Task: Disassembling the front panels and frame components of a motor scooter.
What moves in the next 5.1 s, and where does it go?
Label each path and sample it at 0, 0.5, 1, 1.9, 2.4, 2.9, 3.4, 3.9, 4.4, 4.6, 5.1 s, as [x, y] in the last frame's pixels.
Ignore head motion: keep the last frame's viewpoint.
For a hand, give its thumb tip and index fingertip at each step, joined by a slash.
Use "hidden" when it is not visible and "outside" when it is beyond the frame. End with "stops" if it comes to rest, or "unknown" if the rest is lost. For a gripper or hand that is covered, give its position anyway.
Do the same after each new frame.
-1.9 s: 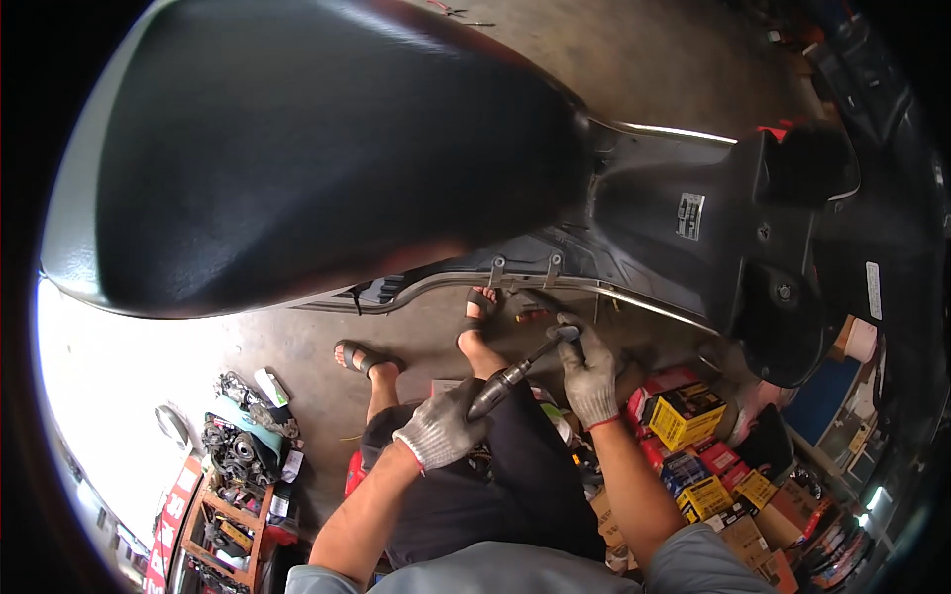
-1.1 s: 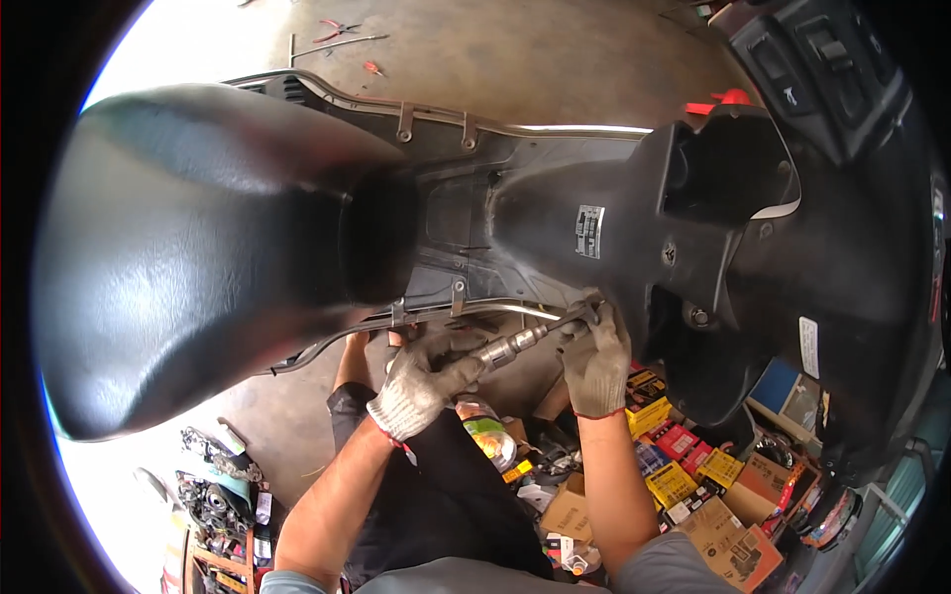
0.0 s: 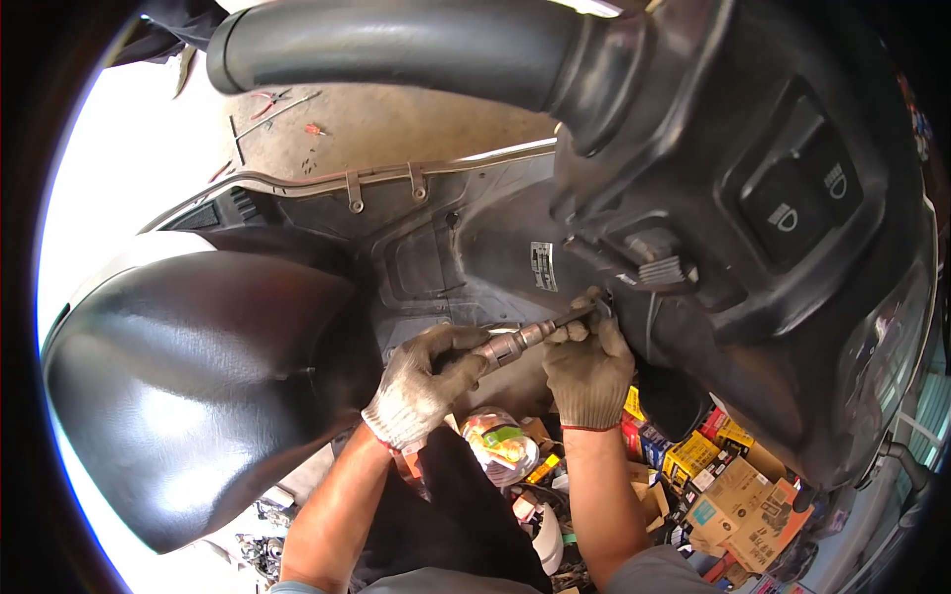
silver pneumatic screwdriver: [505, 347] [498, 344] [476, 336] [475, 323] [476, 327] [477, 320] [482, 318] [474, 315] [464, 314] stops
left hand: [476, 363]/[476, 340] [478, 369]/[473, 340] [432, 323]/[439, 331] [445, 328]/[437, 318] [455, 337]/[447, 321] [449, 333]/[444, 317] [439, 307]/[445, 310] [441, 308]/[439, 308] [434, 316]/[428, 306] [431, 319]/[428, 307] [438, 319]/[436, 308]
right hand: [610, 320]/[597, 296] [583, 327]/[575, 309] [550, 318]/[533, 305] [575, 305]/[561, 296] [585, 304]/[569, 291] [680, 424]/[679, 405] [670, 373]/[685, 350] [675, 390]/[684, 353] [673, 398]/[680, 365] [670, 400]/[684, 362] [670, 391]/[685, 362]

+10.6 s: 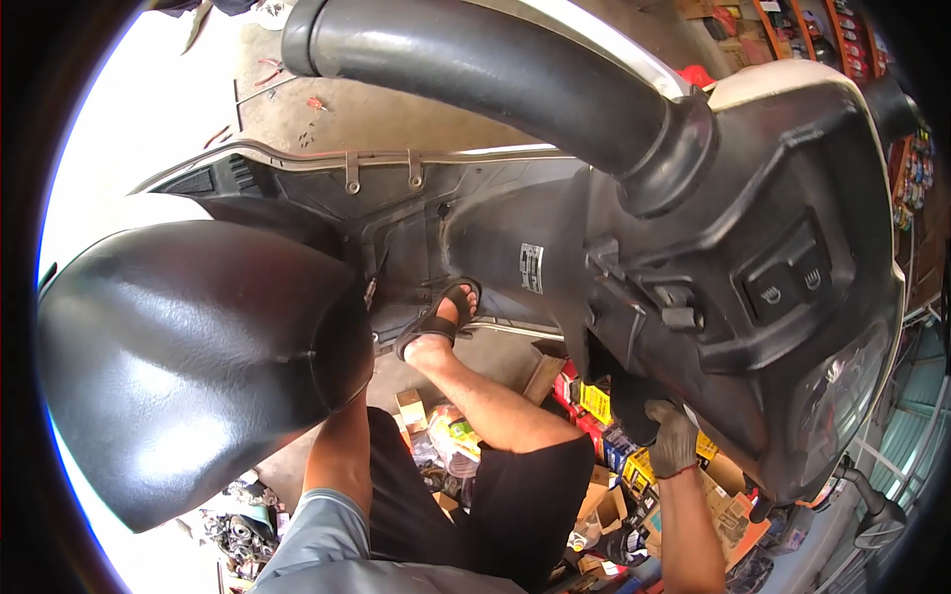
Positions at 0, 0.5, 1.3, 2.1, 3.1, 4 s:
silver pneumatic screwdriver: [370, 301] [408, 320] stops
left hand: [372, 322]/[358, 315] [373, 326]/[352, 311] [552, 304]/[530, 296] [570, 250]/[565, 245] [578, 251]/[576, 234] [580, 334]/[572, 294]
right hand: [649, 399]/[648, 374] [649, 399]/[643, 380] [640, 417]/[652, 406] [575, 316]/[564, 305] [581, 297]/[571, 283] [575, 308]/[563, 296]

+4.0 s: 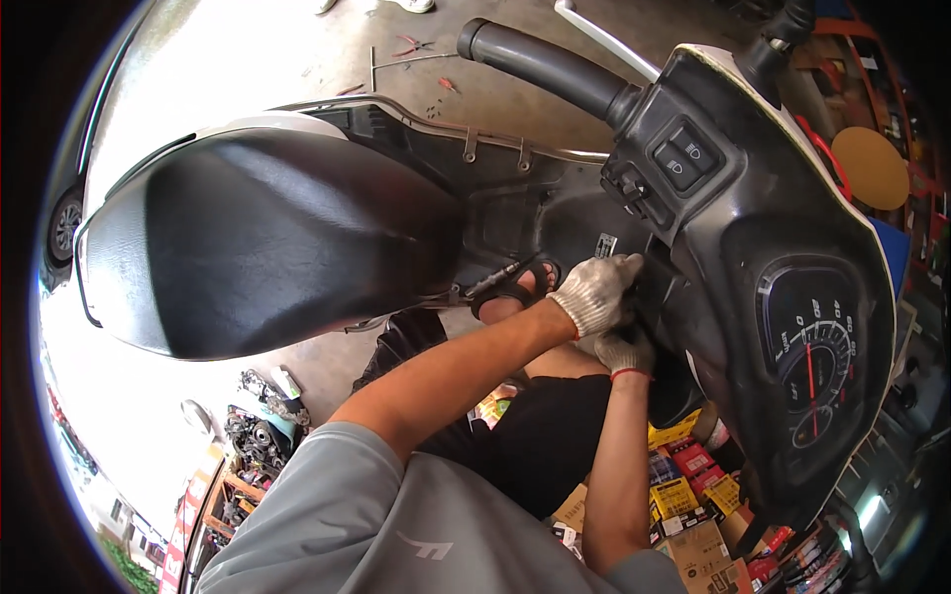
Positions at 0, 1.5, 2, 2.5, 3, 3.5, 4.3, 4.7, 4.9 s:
silver pneumatic screwdriver: [487, 282] [487, 282] [487, 282] [487, 282] [487, 282] [487, 282] [497, 280] [504, 279] [507, 279]
left hand: [632, 313]/[633, 276] [639, 302]/[625, 291] [634, 295]/[631, 291] [639, 300]/[629, 294] [632, 303]/[630, 292] [552, 292]/[547, 278] [565, 287]/[560, 277] [564, 271]/[557, 263] [467, 296]/[471, 289]

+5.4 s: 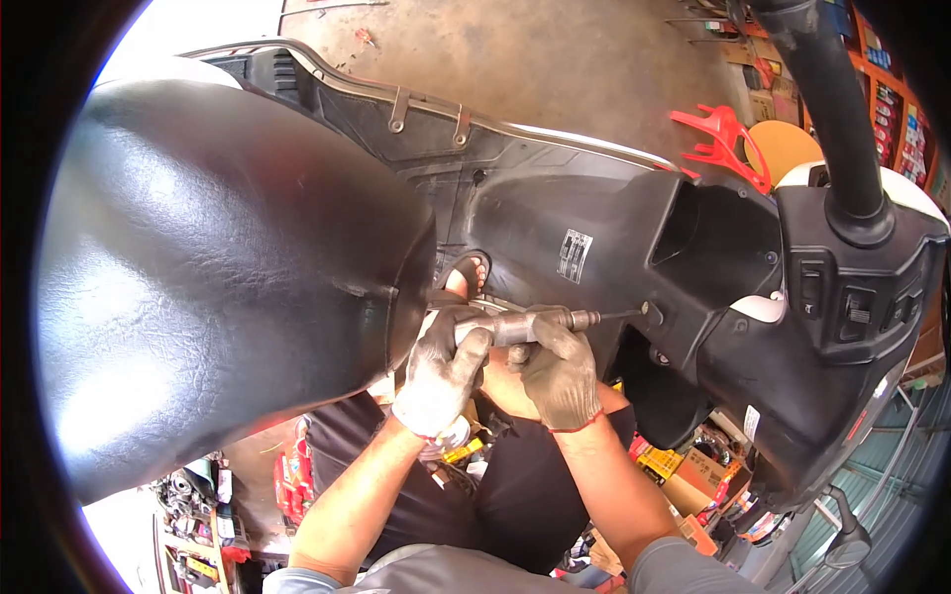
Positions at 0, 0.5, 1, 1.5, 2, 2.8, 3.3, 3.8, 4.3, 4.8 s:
silver pneumatic screwdriver: [514, 327] [515, 321] [525, 313] [532, 314] [535, 297] [522, 295] [525, 292] [515, 281] [515, 284] [524, 286]
left hand: [484, 330]/[477, 318] [486, 321]/[485, 316] [495, 304]/[487, 303] [505, 305]/[491, 303] [510, 290]/[501, 276] [504, 285]/[484, 275] [508, 291]/[498, 272] [508, 263]/[495, 261] [518, 274]/[501, 275] [515, 279]/[502, 273]
right hand: [539, 323]/[535, 323] [544, 318]/[532, 313] [556, 305]/[548, 304] [562, 305]/[553, 309] [575, 287]/[557, 286] [556, 278]/[553, 276] [547, 343]/[543, 329] [525, 295]/[525, 292] [521, 312]/[523, 299] [526, 300]/[528, 286]

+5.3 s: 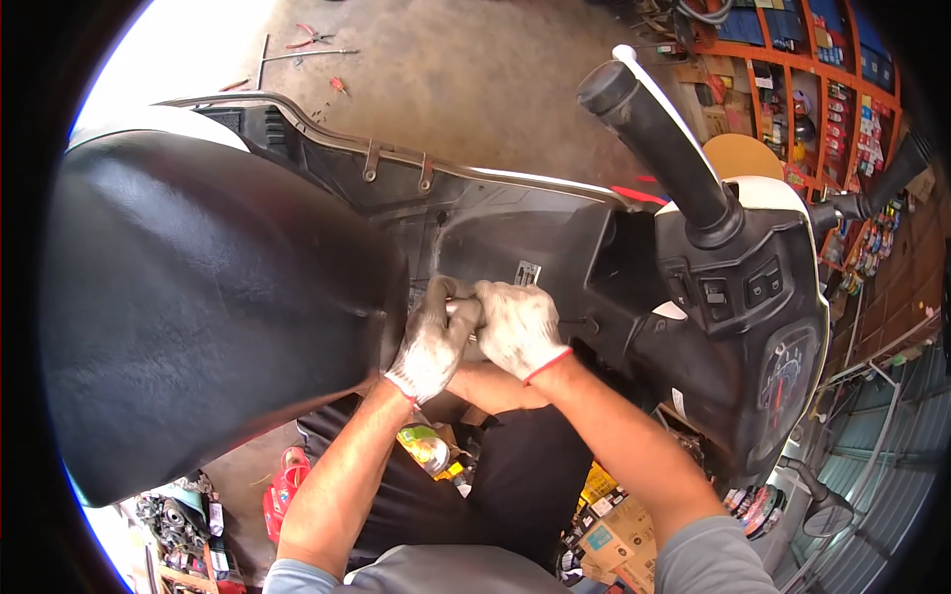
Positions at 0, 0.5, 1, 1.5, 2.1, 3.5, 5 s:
right hand: [481, 320]/[482, 304] [487, 313]/[488, 294] [479, 337]/[483, 310] [477, 345]/[484, 322] [492, 321]/[487, 305] [484, 308]/[484, 293] [488, 339]/[486, 325]

